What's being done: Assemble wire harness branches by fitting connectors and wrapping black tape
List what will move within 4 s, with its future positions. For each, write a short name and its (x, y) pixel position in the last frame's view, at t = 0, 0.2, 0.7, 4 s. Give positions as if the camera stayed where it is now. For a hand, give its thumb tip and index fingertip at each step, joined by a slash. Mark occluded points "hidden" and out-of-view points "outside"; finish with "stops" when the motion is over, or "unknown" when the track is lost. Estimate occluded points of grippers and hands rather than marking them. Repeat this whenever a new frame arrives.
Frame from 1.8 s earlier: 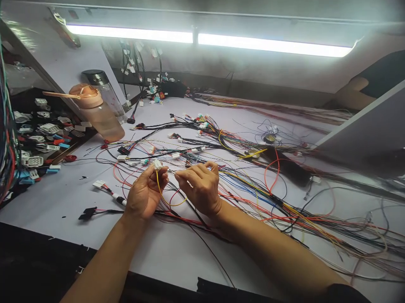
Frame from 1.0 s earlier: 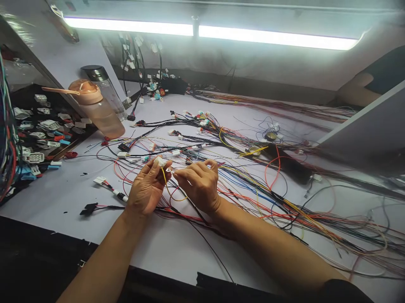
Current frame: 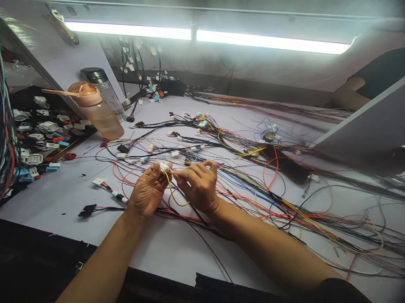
white connector with yellow wire: (164, 167) (164, 166) (163, 167) (138, 206)
left hand: (160, 167)/(163, 165) (161, 165)/(162, 165) (161, 166)/(161, 165) (135, 198)/(140, 199)

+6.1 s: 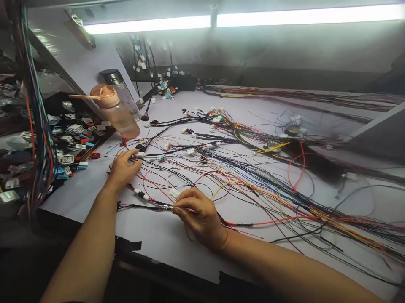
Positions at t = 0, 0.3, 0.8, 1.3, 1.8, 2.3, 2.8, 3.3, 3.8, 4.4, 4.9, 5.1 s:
white connector with yellow wire: (174, 194) (174, 194) (174, 194) (174, 194) (174, 194) (174, 194) (174, 194) (174, 194) (170, 213) (170, 238) (171, 244) (175, 243)
small metal pin tool: (166, 207) (163, 210) (162, 218) (161, 219) (161, 220) (160, 222) (160, 221) (159, 225) (161, 228) (181, 226) (183, 229) (186, 227)
left hand: (142, 160)/(139, 151) (142, 159)/(140, 155) (132, 154)/(131, 150) (133, 155)/(131, 150) (131, 154)/(129, 149) (131, 155)/(129, 150) (131, 155)/(131, 150) (137, 159)/(136, 154) (158, 206)/(169, 191) (162, 223)/(164, 207) (167, 229)/(168, 214) (171, 226)/(172, 212)
right hand: (177, 209)/(173, 211) (171, 214)/(171, 214) (170, 221)/(167, 221) (171, 222)/(168, 221) (169, 224)/(167, 222) (169, 224)/(165, 224) (169, 225)/(165, 224) (168, 227)/(165, 227) (171, 232)/(169, 232) (188, 230)/(189, 230) (189, 232)/(189, 232) (191, 232)/(191, 230)

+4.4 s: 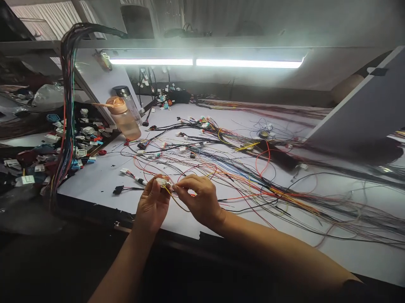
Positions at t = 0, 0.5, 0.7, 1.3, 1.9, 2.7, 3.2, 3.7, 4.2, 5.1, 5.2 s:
white connector with yellow wire: (162, 183) (163, 187) (164, 187) (169, 188) (168, 188) (170, 188) (172, 192) (171, 191) (173, 195) (151, 168) (152, 164)
small metal pin tool: (170, 186) (171, 190) (173, 189) (178, 189) (178, 189) (177, 189) hidden hidden hidden hidden hidden
left hand: (158, 183)/(159, 177) (160, 189)/(162, 183) (163, 187)/(164, 181) (169, 187)/(170, 183) (169, 187)/(169, 183) (169, 186)/(170, 183) (175, 192)/(174, 186) (174, 192)/(172, 186) (177, 194)/(175, 188) (162, 170)/(170, 167) (161, 168)/(169, 169)
right hand: (175, 188)/(175, 190) (175, 191)/(175, 193) (177, 191)/(177, 193) (183, 188)/(181, 191) (181, 189)/(182, 199) (181, 190)/(181, 193) (181, 192)/(183, 194) (184, 193)/(184, 196) (183, 194)/(184, 197) (174, 182)/(179, 188) (173, 182)/(178, 186)

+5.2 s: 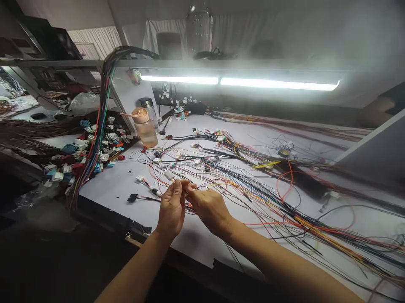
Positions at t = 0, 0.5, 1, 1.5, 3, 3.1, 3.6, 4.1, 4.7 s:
white connector with yellow wire: (170, 175) (155, 164) (154, 161) (162, 164) (138, 172) (129, 181) (110, 188) (127, 187) (139, 180)
left hand: (180, 182)/(187, 183) (161, 159)/(166, 167) (161, 160)/(166, 161) (171, 164)/(176, 165) (150, 174)/(154, 174) (142, 182)/(147, 182) (128, 187)/(129, 185) (140, 187)/(143, 186) (150, 181)/(155, 183)
right hand: (189, 196)/(193, 202) (197, 192)/(197, 195) (234, 190)/(229, 189) (236, 202)/(230, 200) (183, 234)/(187, 181) (176, 222)/(184, 177) (198, 210)/(199, 211) (194, 176)/(192, 180) (190, 182)/(188, 180)

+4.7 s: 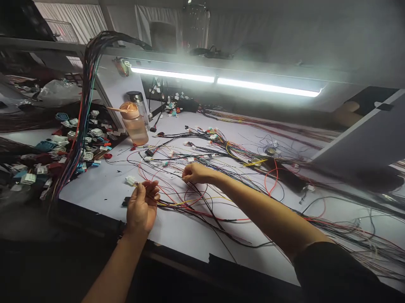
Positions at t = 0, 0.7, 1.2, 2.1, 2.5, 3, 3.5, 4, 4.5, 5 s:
white connector with yellow wire: (131, 181) (148, 176) (151, 173) (154, 172) stops
bunch of loose black wires: (196, 188) (192, 189) (197, 194) (199, 194) (198, 195) (193, 195) (194, 195) (196, 194) (196, 195) (199, 195)
left hand: (143, 181)/(149, 183) (160, 177)/(165, 178) (162, 175)/(167, 177) stops
right hand: (184, 181)/(182, 179) (175, 177)/(177, 182) (189, 182)/(187, 184) (193, 183)/(193, 185) (187, 190)/(186, 189) (187, 189)/(184, 187) (185, 188)/(185, 191) (202, 179)/(202, 187) (208, 211)/(206, 212) (207, 207)/(204, 208)

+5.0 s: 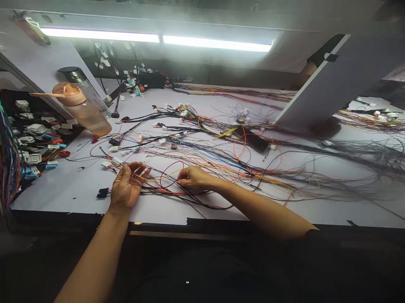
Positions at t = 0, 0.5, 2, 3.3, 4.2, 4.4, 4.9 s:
white connector with yellow wire: (116, 163) (118, 161) (147, 169) (176, 164) (156, 157) (156, 156) (151, 158)
bunch of loose black wires: (166, 175) (171, 172) (172, 178) (190, 181) (181, 177) (181, 177) (176, 172)
left hand: (127, 165)/(135, 165) (129, 166)/(138, 166) (154, 177)/(157, 181) (180, 173)/(182, 175) (160, 162)/(164, 166) (159, 162)/(164, 165) (153, 163)/(159, 166)
right hand: (181, 183)/(179, 185) (184, 177)/(182, 177) (179, 185)/(181, 182) (179, 170)/(183, 178) (200, 167)/(196, 169) (197, 154)/(191, 165) (157, 157)/(163, 160)

